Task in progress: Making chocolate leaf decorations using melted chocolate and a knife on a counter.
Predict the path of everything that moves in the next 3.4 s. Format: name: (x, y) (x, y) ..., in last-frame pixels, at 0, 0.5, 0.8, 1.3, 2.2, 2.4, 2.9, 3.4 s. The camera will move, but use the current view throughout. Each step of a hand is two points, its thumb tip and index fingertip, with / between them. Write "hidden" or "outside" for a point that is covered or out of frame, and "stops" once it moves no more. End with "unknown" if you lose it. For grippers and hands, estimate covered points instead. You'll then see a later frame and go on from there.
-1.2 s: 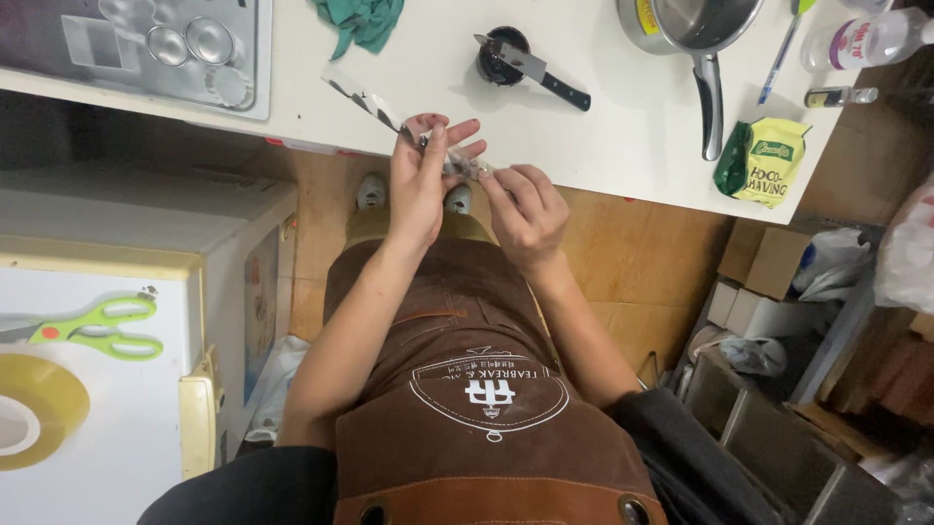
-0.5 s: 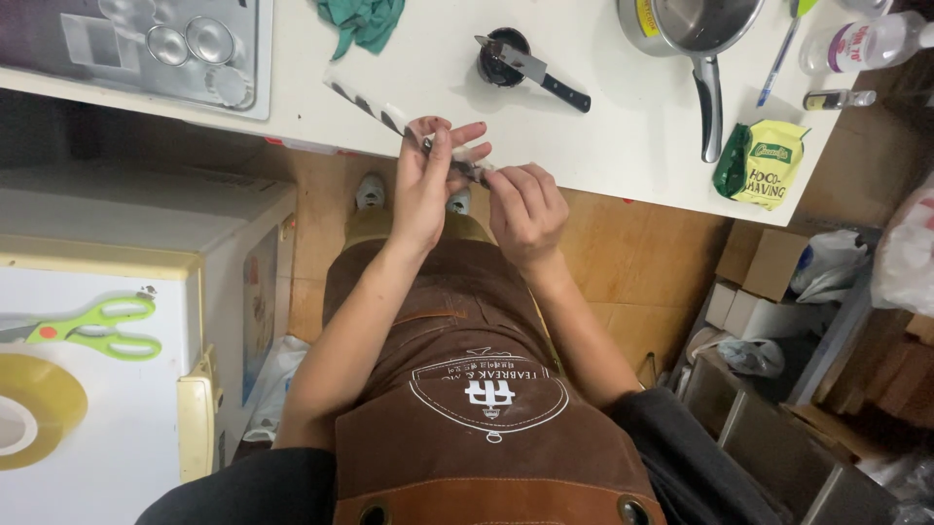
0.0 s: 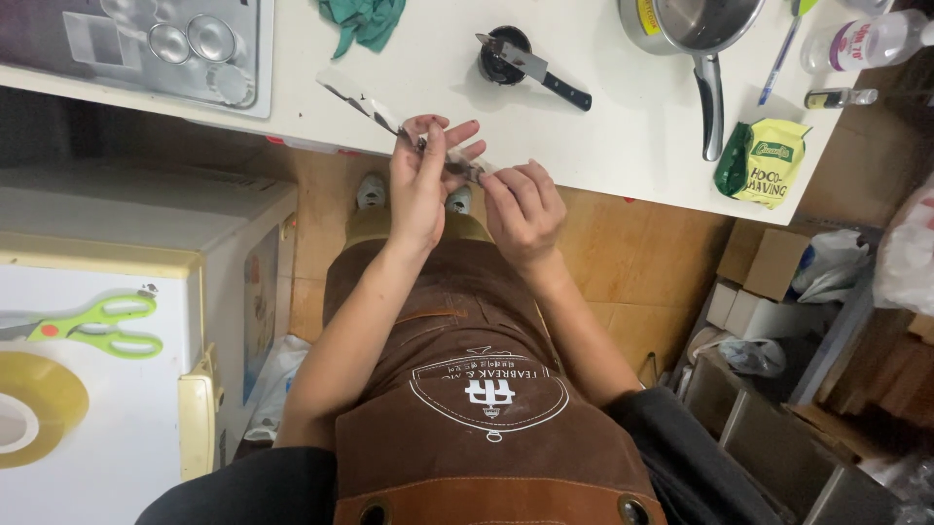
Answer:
clear plastic strip with chocolate leaves: (412, 137) (412, 140) (426, 145) (439, 153) (441, 162) (437, 164) (430, 164) (416, 204)
left hand: (430, 126)/(439, 122) (440, 132)/(449, 124) (452, 142)/(459, 129) (469, 152)/(471, 135) (472, 172)/(483, 134) (457, 175)/(473, 128) (437, 173)/(452, 131) (463, 233)/(482, 172)
right hand: (488, 175)/(485, 177) (481, 175)/(485, 174) (480, 180)/(480, 177) (478, 175)/(500, 174) (469, 189)/(487, 156) (464, 205)/(477, 177) (461, 211)/(472, 194) (472, 231)/(485, 214)

